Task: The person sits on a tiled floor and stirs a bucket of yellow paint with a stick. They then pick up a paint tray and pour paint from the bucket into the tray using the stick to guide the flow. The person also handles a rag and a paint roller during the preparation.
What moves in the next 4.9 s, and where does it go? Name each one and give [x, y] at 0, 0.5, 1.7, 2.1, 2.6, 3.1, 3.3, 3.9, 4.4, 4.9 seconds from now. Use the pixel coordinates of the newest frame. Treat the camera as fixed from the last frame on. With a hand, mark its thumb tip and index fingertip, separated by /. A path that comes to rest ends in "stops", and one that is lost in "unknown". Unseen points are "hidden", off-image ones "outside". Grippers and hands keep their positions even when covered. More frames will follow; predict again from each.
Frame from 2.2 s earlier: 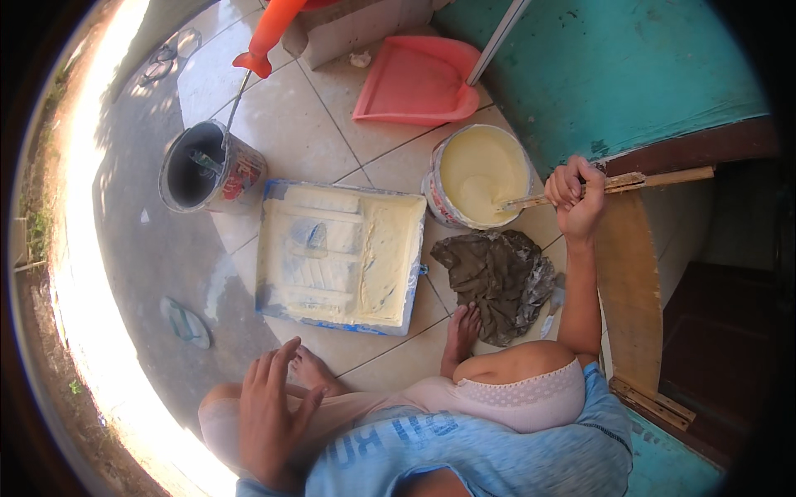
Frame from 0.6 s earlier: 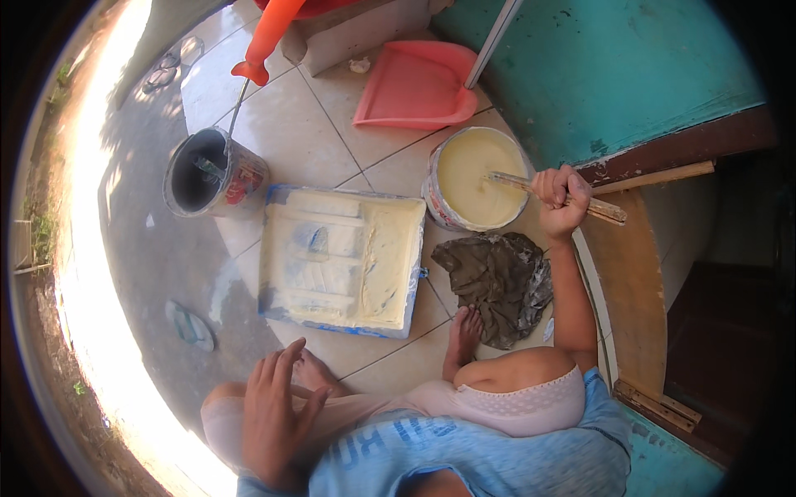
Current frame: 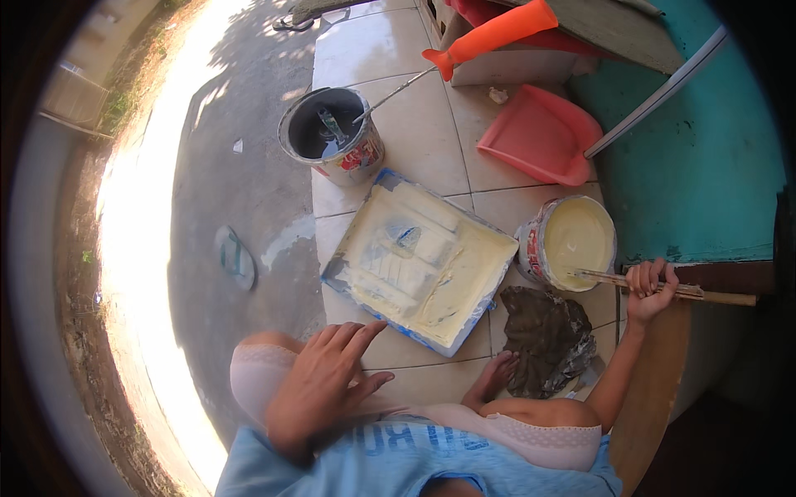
wooden stirring stick: [632, 282] [633, 281] [624, 273] [629, 270] [626, 268] [635, 274] [635, 267] [635, 282] [630, 276] [638, 258]
right hand: [668, 266]/[654, 287] [666, 263]/[652, 286] [660, 260]/[643, 280] [661, 259]/[645, 279] [659, 252]/[644, 275] [671, 256]/[655, 277] [668, 256]/[650, 276] [674, 265]/[659, 286] [708, 314]/[691, 328] [654, 231]/[643, 261]

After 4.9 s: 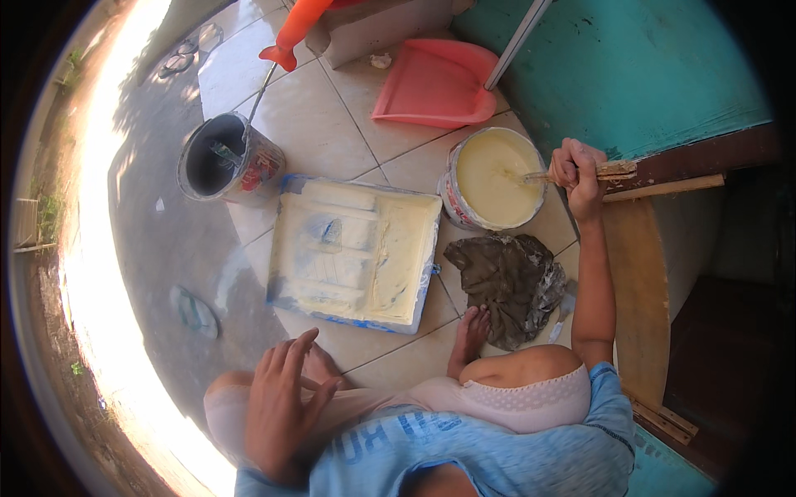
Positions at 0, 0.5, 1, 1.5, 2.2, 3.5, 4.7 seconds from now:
wooden stirring stick: [568, 174] [533, 165] [550, 187] [579, 181] [562, 179] [562, 188] [583, 182]
right hand: [576, 140]/[577, 176] [542, 137]/[545, 168] [570, 155]/[572, 189] [591, 151]/[588, 184] [581, 155]/[576, 185] [590, 167]/[584, 195] [611, 161]/[606, 189]

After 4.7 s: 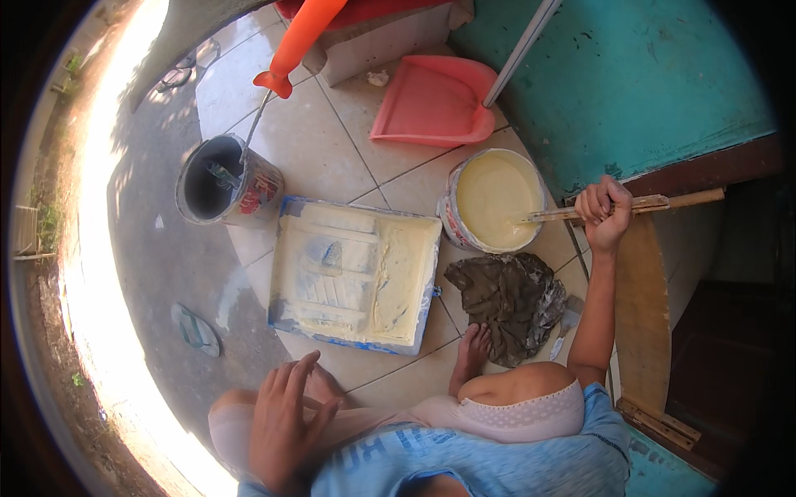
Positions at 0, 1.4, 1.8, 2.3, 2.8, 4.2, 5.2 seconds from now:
wooden stirring stick: [585, 210] [362, 203] stops
paint roller with orange handle: [264, 104] [264, 104] [264, 104] [264, 104] [264, 104] [299, 105] [336, 140]
paint-stained brush with dark handle: [224, 174] [224, 174] [217, 164] [184, 188] [142, 197] stops
left hand: [337, 404]/[312, 356] [326, 436]/[301, 371] [281, 421]/[270, 363] [294, 422]/[288, 372] [289, 423]/[282, 376] [277, 435]/[272, 380] [278, 428]/[272, 374]
right hand: [611, 181]/[606, 209] [287, 197]/[284, 192] [225, 165]/[238, 149] [238, 147]/[245, 140] [269, 194]/[270, 193] [269, 184]/[270, 181] [277, 193]/[283, 188]

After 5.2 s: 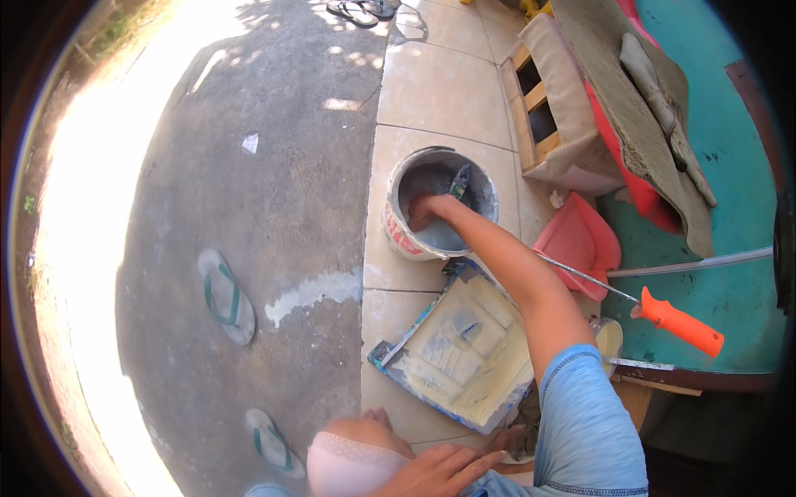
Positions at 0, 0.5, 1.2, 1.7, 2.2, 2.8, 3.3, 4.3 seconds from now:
paint roller with orange handle: [572, 271] [570, 265] [567, 278] [566, 280] [574, 263] [572, 276] [576, 270] [581, 242]
right hand: [414, 224]/[415, 221] [399, 219]/[401, 214] [407, 206]/[401, 192] [408, 210]/[407, 203] [413, 208]/[415, 204] [399, 203]/[402, 188] [400, 205]/[403, 196] [399, 211]/[398, 199]

